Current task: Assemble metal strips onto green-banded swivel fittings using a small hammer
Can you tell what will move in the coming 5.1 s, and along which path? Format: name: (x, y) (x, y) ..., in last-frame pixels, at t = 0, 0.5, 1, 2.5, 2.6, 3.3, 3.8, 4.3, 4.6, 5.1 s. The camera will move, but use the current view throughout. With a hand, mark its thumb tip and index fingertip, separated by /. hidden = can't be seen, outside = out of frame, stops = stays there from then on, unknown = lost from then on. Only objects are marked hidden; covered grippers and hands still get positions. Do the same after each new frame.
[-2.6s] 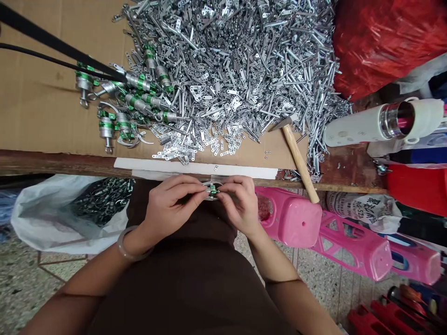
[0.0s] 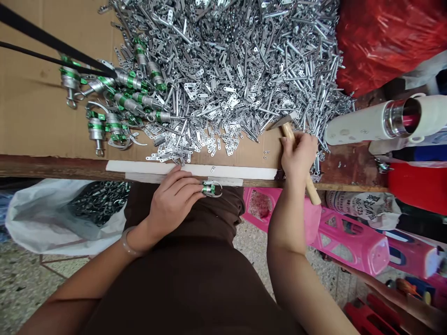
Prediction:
small wooden-handled hammer: (298, 155) (253, 207) (278, 168) (298, 168) stops
green-banded swivel fitting: (96, 129) (96, 129) (96, 129) hidden (145, 171) (197, 188) (200, 191) (205, 191) (205, 191) (206, 195)
right hand: (286, 138)/(291, 138) (229, 200)/(224, 188) (268, 169)/(264, 164) (234, 155)/(232, 156) (222, 152)/(224, 154) (223, 142)/(222, 144) (215, 202)/(208, 204) (214, 195)/(216, 185) (217, 196)/(214, 189) (211, 198)/(209, 193)

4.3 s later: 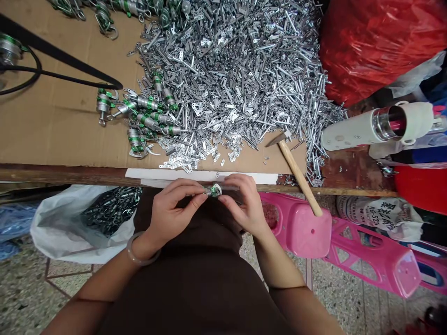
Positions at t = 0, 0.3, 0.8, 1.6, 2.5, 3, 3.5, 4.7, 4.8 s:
left hand: (204, 194)/(206, 192) (204, 194)/(205, 193) (208, 198)/(209, 198) (210, 198)/(212, 187) (203, 199)/(213, 197) stops
right hand: (219, 196)/(220, 187) (222, 197)/(219, 190) (216, 198)/(215, 194) (217, 185)/(217, 187) (215, 183)/(210, 186) (223, 155)/(219, 160) (220, 179)/(213, 179) (276, 148)/(287, 147) (280, 147)/(283, 146)

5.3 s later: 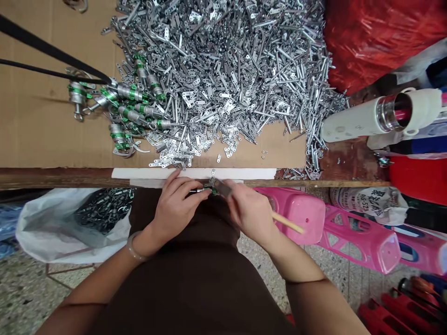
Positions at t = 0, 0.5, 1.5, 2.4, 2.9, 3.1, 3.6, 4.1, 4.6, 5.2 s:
small wooden-handled hammer: (257, 207) (298, 166) (294, 157) (294, 157) (294, 157) (294, 157) (294, 157) (294, 157) (298, 160) (257, 211)
left hand: (202, 192)/(210, 193) (201, 192)/(210, 193) (204, 200)/(214, 199) (208, 199)/(213, 192) (206, 193)/(213, 186) (205, 192)/(212, 184) (205, 194)/(208, 192) stops
right hand: (224, 195)/(219, 185) (282, 140)/(287, 127) (216, 208)/(213, 209) (217, 187)/(213, 191) (236, 149)/(231, 151) (232, 151)/(228, 156) (209, 181)/(207, 183) (222, 173)/(218, 175) (290, 143)/(289, 144) (242, 203)/(232, 198)

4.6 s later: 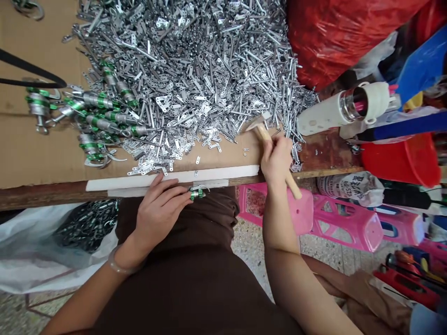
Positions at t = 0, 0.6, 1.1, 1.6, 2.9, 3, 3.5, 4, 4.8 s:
small wooden-handled hammer: (276, 156) (239, 210) (277, 159) (268, 157) stops
left hand: (188, 198)/(191, 197) (188, 199)/(191, 197) (185, 198)/(193, 197) (184, 200)/(189, 192) (190, 202)/(196, 194) (188, 198)/(196, 191) (191, 196)/(194, 188) (190, 197)/(190, 195) (190, 197)/(191, 195)
right hand: (267, 141)/(267, 142) (225, 203)/(216, 199) (263, 140)/(264, 138) (206, 162)/(202, 165) (200, 190)/(198, 193) (200, 187)/(200, 187) (218, 147)/(218, 150) (206, 181)/(193, 179) (251, 146)/(255, 144)

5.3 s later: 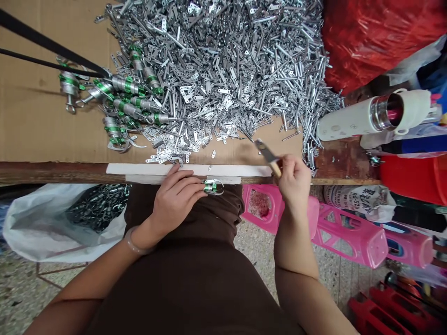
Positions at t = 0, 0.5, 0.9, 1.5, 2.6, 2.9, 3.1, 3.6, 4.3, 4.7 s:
small wooden-handled hammer: (283, 175) (257, 210) (263, 189) (289, 166) stops
green-banded swivel fitting: (112, 130) (112, 130) (112, 130) (112, 130) (200, 188) (201, 187) (201, 187) (210, 196) (209, 193) (209, 187)
right hand: (288, 156)/(275, 163) (235, 200)/(234, 199) (251, 180)/(250, 179) (275, 144)/(282, 139) (241, 141)/(237, 145) (238, 137)/(234, 139) (238, 148)/(234, 151) (221, 204)/(217, 204) (219, 192)/(211, 191) (218, 178)/(217, 174)

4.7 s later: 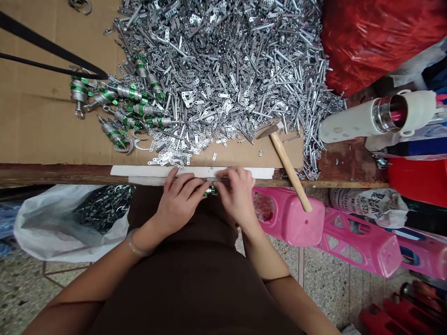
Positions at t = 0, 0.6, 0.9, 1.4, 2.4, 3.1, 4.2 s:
small wooden-handled hammer: (288, 167) (288, 167) (288, 167) (288, 167) (288, 167) (287, 166) (251, 211)
right hand: (217, 180)/(217, 177) (225, 164)/(218, 167) (217, 184)/(209, 182) (246, 160)/(250, 160) (222, 192)/(209, 186) (266, 157)/(275, 145) (227, 200)/(223, 184)

